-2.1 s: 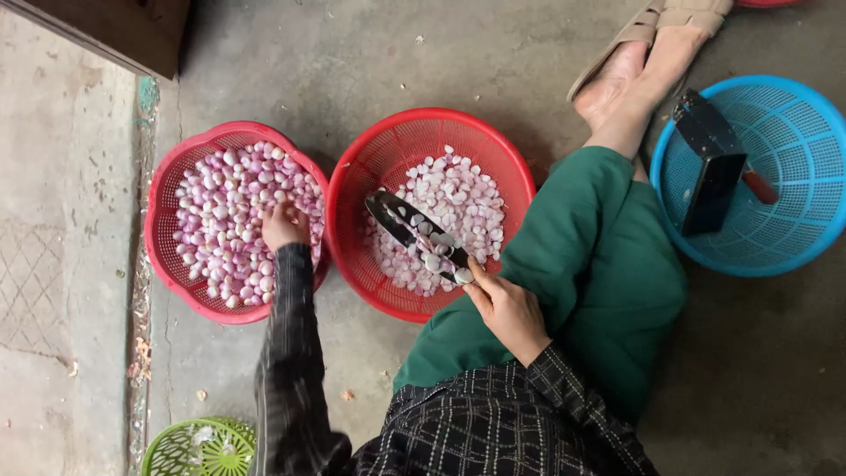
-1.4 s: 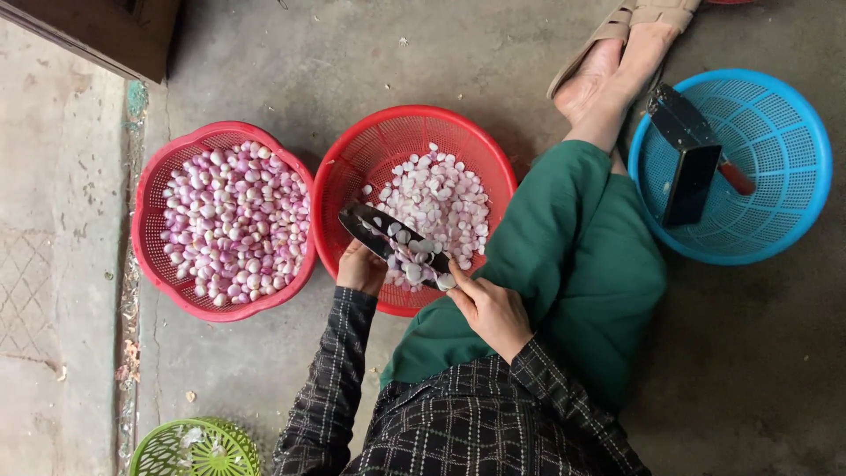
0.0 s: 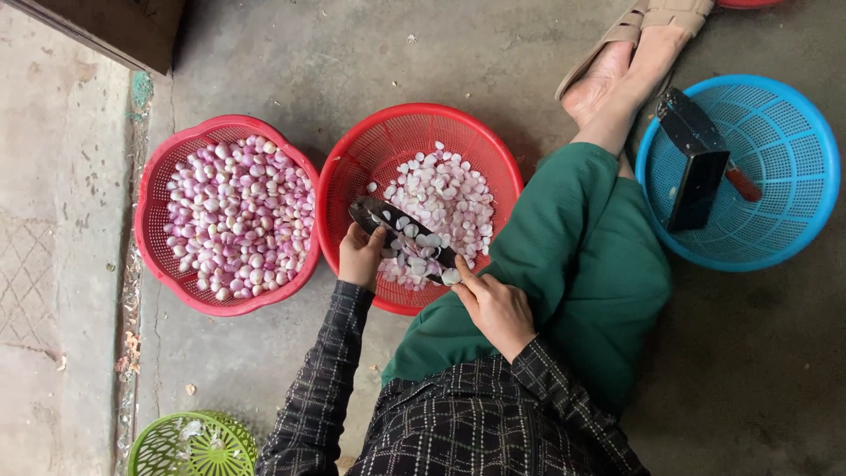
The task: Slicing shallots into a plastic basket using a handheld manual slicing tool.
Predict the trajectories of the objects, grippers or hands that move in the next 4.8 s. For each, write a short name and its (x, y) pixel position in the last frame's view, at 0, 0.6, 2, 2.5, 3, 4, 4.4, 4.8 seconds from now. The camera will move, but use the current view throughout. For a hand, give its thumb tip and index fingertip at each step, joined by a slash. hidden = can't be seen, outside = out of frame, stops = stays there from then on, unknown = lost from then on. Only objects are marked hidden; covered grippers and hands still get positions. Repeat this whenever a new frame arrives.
left hand: (384, 225)/(377, 224) (378, 241)/(389, 230) (384, 234)/(385, 228) (393, 240)/(393, 237) (387, 226)/(388, 225) (380, 215)/(377, 211) (383, 221)/(371, 208) (379, 224)/(356, 206)

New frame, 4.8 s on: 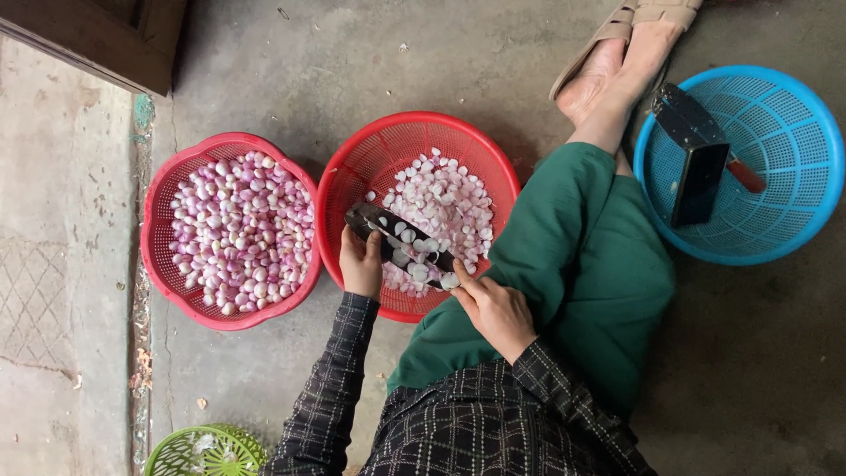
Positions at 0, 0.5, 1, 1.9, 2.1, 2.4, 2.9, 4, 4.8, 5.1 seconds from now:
black handheld slicer: (402, 243) (401, 248) (403, 247) (405, 244) (409, 248) (410, 237) (392, 257) (407, 243) (416, 233) (415, 235)
peeled shallot: hidden hidden hidden hidden (279, 226) hidden hidden hidden (405, 269) (400, 264)
left hand: (378, 234)/(356, 218) (380, 228)/(373, 220) (385, 237)/(377, 223) (268, 213)/(265, 211) (293, 215)/(283, 212) (376, 240)/(380, 228) (368, 255)/(365, 248) (385, 252)/(386, 244) (398, 265)/(401, 256) (396, 259)/(398, 255)
right hand: (452, 292)/(452, 262) (451, 297)/(449, 267) (451, 297)/(451, 267) (451, 294)/(451, 266) (460, 295)/(458, 265) (462, 285)/(464, 257) (444, 307)/(441, 278) (456, 293)/(453, 263) stops

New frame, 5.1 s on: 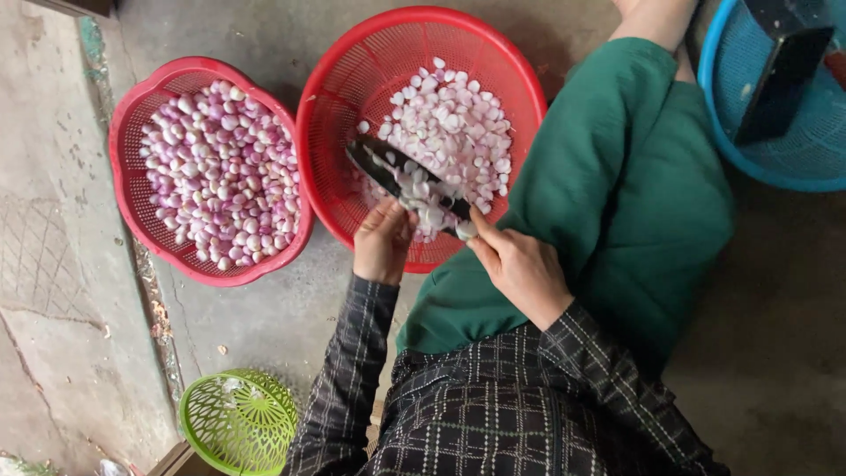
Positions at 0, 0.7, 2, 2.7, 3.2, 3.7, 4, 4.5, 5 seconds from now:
black handheld slicer: (411, 184) (407, 195) (414, 183) (415, 181) (401, 201) (403, 197) (402, 203) (401, 204) (406, 197)
left hand: (398, 207)/(399, 202) (379, 192)/(387, 193) (375, 187)/(376, 175) (282, 153)/(269, 142) (370, 200)/(369, 195) (379, 203)/(377, 201) (373, 200)/(372, 199) (377, 199)/(377, 198) (343, 185)/(361, 203)

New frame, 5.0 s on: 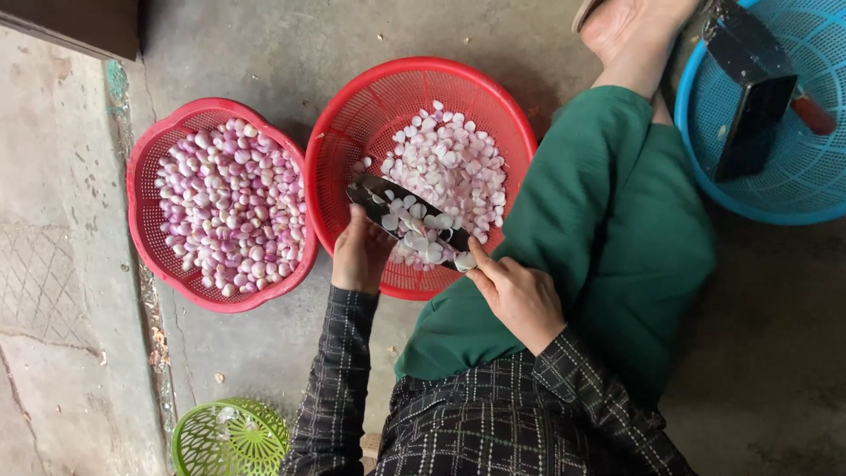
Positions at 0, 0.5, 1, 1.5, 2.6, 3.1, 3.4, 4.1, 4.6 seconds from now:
left hand: (353, 208)/(368, 225) (374, 214)/(368, 207) (389, 226)/(377, 207) (259, 192)/(258, 198) (374, 223)/(376, 217) (377, 222)/(378, 218) (398, 233)/(399, 231) (379, 215)/(383, 216) (378, 217)/(371, 209)

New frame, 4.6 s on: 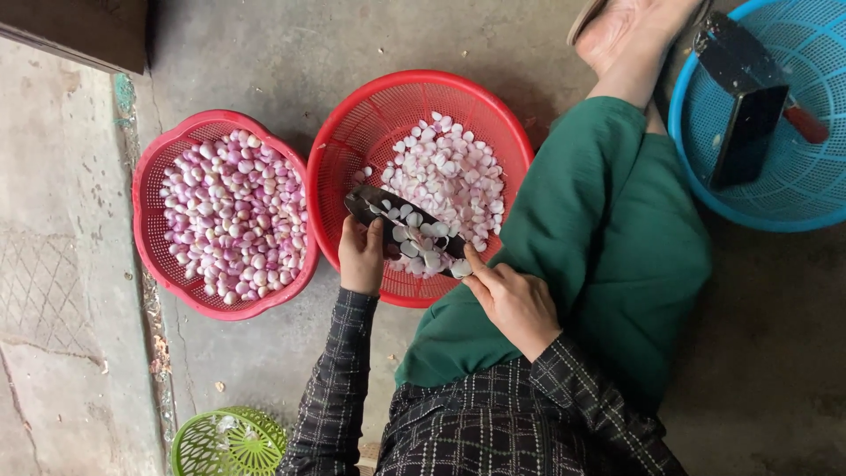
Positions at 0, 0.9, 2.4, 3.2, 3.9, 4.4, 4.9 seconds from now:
black handheld slicer: (408, 229) (409, 223) (476, 182) (457, 198) (411, 237) (410, 241) (429, 222)
left hand: (379, 221)/(372, 214) (376, 218)/(375, 212) (457, 196)/(454, 191) (422, 201)/(414, 186) (393, 228)/(382, 218) (393, 228)/(377, 215) (295, 211)/(289, 207)
right hand: (463, 279)/(462, 249) (466, 276)/(465, 245) (518, 257)/(520, 229) (506, 266)/(507, 234) (472, 287)/(470, 253) (471, 291)/(468, 256) (483, 283)/(482, 248)

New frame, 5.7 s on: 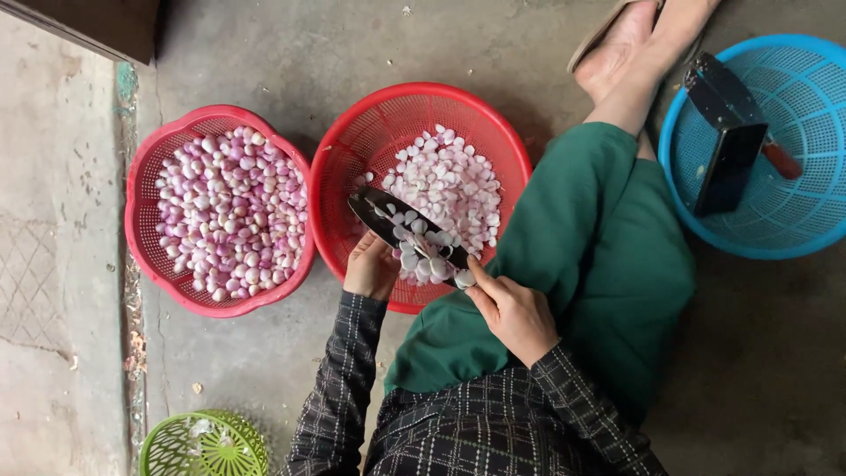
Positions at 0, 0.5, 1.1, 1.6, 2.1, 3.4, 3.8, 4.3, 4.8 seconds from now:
left hand: (387, 232)/(384, 228) (389, 228)/(389, 227) (385, 217)/(389, 217) (387, 219)/(377, 208) (310, 187)/(303, 181) (392, 233)/(392, 229) (382, 223)/(382, 221) (385, 222)/(376, 212) (378, 215)/(370, 201)

